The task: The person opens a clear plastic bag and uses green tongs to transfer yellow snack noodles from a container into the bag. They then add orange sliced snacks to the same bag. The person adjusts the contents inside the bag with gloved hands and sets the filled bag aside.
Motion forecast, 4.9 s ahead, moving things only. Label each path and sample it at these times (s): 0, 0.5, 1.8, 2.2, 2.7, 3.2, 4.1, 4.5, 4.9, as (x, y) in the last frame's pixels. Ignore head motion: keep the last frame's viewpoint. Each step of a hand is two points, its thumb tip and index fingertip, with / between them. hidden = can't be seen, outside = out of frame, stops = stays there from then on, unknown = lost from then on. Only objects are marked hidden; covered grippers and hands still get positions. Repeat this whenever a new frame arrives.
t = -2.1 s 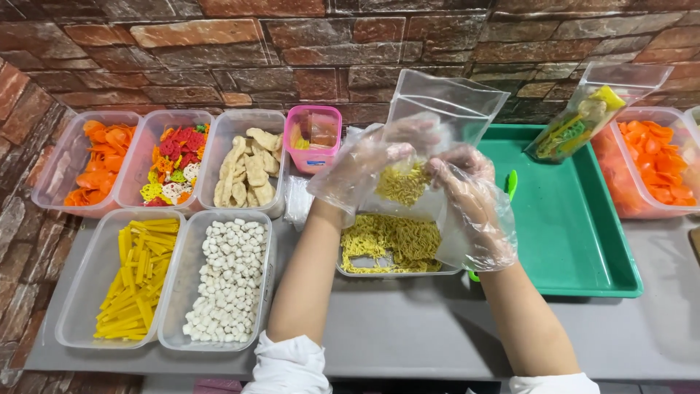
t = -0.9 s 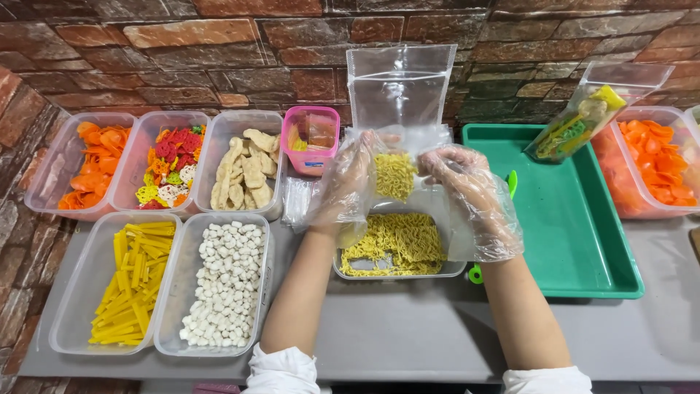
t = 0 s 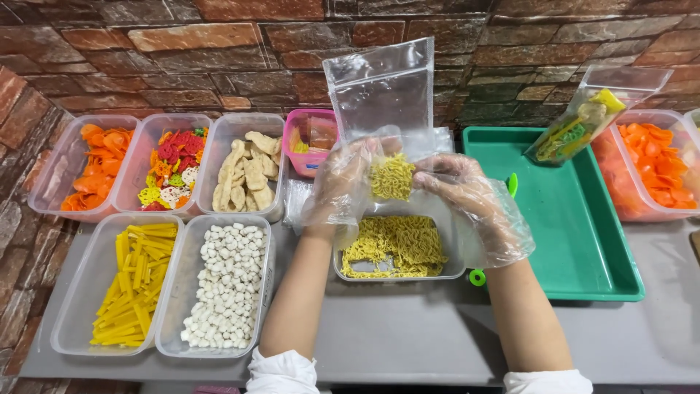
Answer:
clear zip bag with noodles: (385, 123) (404, 137) (405, 131) (403, 127) (413, 132) (421, 140) (387, 127) (406, 141) (411, 144)
left hand: (389, 141)/(396, 138) (357, 161)/(388, 139) (383, 153)/(399, 140) (365, 140)/(386, 131) (354, 151)/(396, 145) (355, 152)/(382, 168) (348, 143)/(384, 118) (383, 172)/(398, 137) (382, 154)/(400, 137)
right hand: (405, 179)/(410, 173) (405, 174)/(409, 168) (420, 163)/(425, 164) (426, 155)/(421, 161) (416, 168)/(414, 160) (421, 165)/(423, 159) (412, 184)/(408, 174) (420, 171)/(418, 168) (422, 170)/(415, 164)

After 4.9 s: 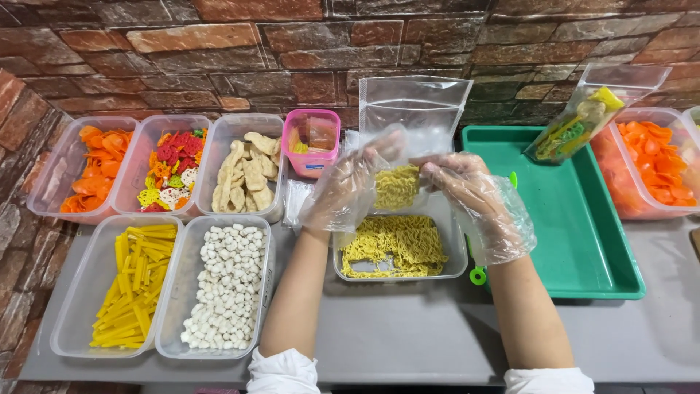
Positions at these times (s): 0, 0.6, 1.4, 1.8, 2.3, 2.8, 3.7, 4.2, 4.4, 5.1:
clear zip bag with noodles: (409, 142) (447, 113) (458, 106) (455, 109) (433, 119) (414, 147) (407, 160) stops
clear tub of yellow noodles: (398, 241) (400, 237) (406, 242) (408, 228) (376, 209) (254, 189) outside outside outside (10, 291)
left hand: (380, 152)/(398, 135) (373, 208)/(380, 190) (374, 211)/(384, 203) (376, 193)/(383, 190) (334, 179)/(352, 173) (196, 192)/(199, 161) outside outside outside outside
right hand: (420, 168)/(414, 162) (451, 147)/(446, 142) (460, 140)/(456, 136) (458, 142)/(455, 138) (442, 151)/(434, 150) (430, 162)/(424, 162) (426, 179)/(419, 179) stops

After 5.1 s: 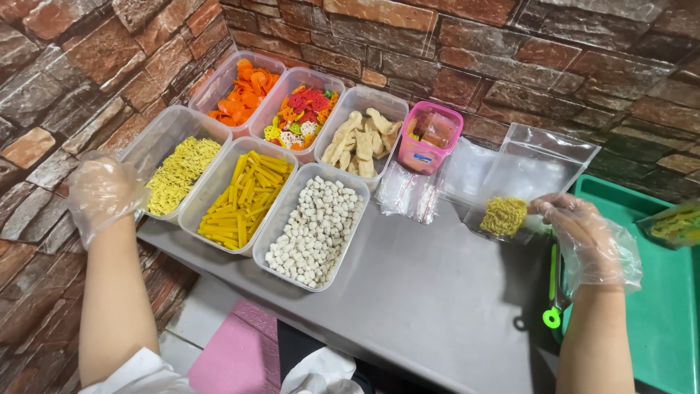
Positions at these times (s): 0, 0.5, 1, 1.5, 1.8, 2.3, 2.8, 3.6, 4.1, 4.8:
clear tub of yellow noodles: (175, 164) (180, 170) (180, 169) (189, 169) stops
clear tub of orange slices: (238, 92) (238, 92) (238, 92) (238, 92) (238, 92) (233, 89) (235, 90) (231, 78) (253, 62) (400, 114)
left hand: (158, 165)/(156, 159) (170, 196)/(151, 195) (176, 197)/(137, 201) (199, 148)/(191, 155) (215, 103)/(228, 116) (198, 99)/(209, 101) (216, 88)/(221, 97) (215, 104)/(219, 87) (220, 100)/(226, 92) (336, 139)/(335, 139)

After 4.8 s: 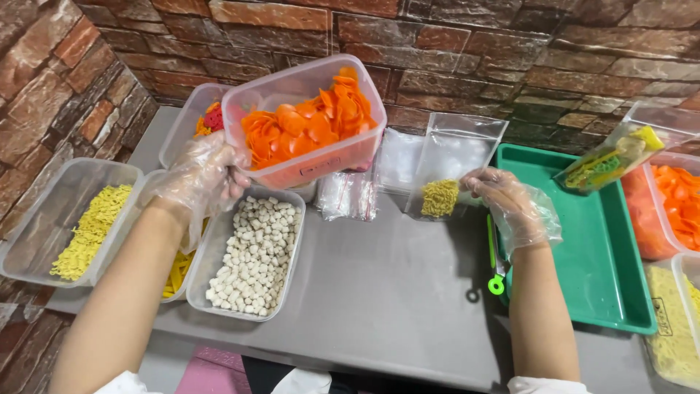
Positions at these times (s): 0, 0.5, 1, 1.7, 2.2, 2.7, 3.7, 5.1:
clear zip bag with noodles: (454, 165) (460, 155) (459, 158) (456, 158) (457, 156) (468, 128) (441, 165) (426, 216)
clear tub of orange slices: (305, 123) (391, 195) (417, 227) (434, 243) stops
left hand: (244, 161)/(243, 160) (324, 204)/(323, 207) (354, 235)/(349, 243) (377, 244)/(360, 264) (376, 218)/(362, 220) (450, 177)/(419, 124) (393, 215)/(404, 141) (388, 256)/(415, 180)
right hand: (463, 178)/(456, 179) (465, 177)/(456, 179) (467, 176)/(456, 179) (465, 178)/(455, 180) (465, 179)/(455, 178) (473, 164)/(463, 158) (496, 166)/(496, 157) (442, 242)/(435, 198)

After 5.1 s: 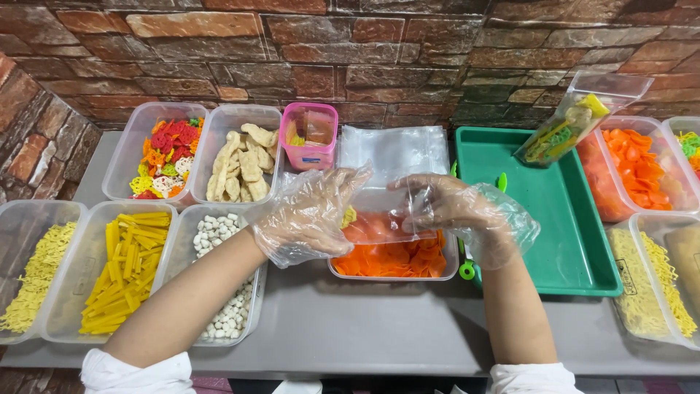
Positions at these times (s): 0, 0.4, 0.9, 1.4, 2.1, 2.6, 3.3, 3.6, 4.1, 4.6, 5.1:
clear zip bag with noodles: (383, 213) (389, 208) (386, 201) (369, 199) (357, 202) (350, 208) stops
green tongs: (463, 241) (463, 241) (463, 241) (463, 241) (490, 200) (451, 221) (445, 218) (451, 215) (436, 214) (459, 227) (446, 223)
left hand: (349, 260)/(369, 178) (389, 245)/(383, 162) (385, 247)/(392, 179) (365, 243)/(369, 165) (342, 236)/(359, 168) (337, 246)/(343, 192) (343, 253)/(346, 196) (346, 251)/(349, 187) (344, 257)/(356, 193) (346, 250)/(353, 192) (349, 255)/(355, 184)
right hand: (400, 239)/(391, 194) (389, 240)/(384, 204) (428, 198)/(421, 193) (450, 207)/(489, 173) (485, 235)/(479, 164) (443, 246)/(434, 234) (437, 234)/(422, 225) (417, 221)/(397, 213) (405, 220)/(384, 210) (431, 229)/(410, 219) (415, 221)/(405, 221)

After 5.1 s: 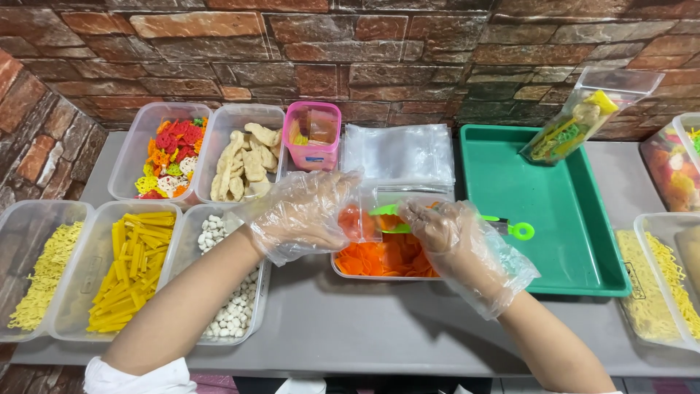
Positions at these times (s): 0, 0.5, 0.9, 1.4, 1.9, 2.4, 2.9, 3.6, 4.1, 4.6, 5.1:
green tongs: (451, 224) (435, 220) (437, 209) (425, 208) (427, 210) (432, 214) (472, 225) (483, 222) (448, 214) (478, 206) (493, 205)
left hand: (352, 255)/(358, 184) (349, 258)/(354, 188) (340, 253)/(344, 185) (335, 252)/(339, 184) (336, 253)/(339, 185) (335, 256)/(343, 184) (336, 253)/(344, 194) (346, 251)/(356, 182) (358, 261)/(371, 194) (348, 247)/(366, 179) (345, 237)/(353, 169)
right hand: (419, 221)/(408, 221) (410, 224)/(389, 208) (403, 215)/(386, 207) (394, 209)/(374, 205) (392, 215)/(378, 211) (397, 220)/(383, 215) (439, 232)/(421, 234) (460, 218)/(425, 208) (426, 214)/(396, 200) (470, 198)/(471, 176) (467, 226)/(458, 170)

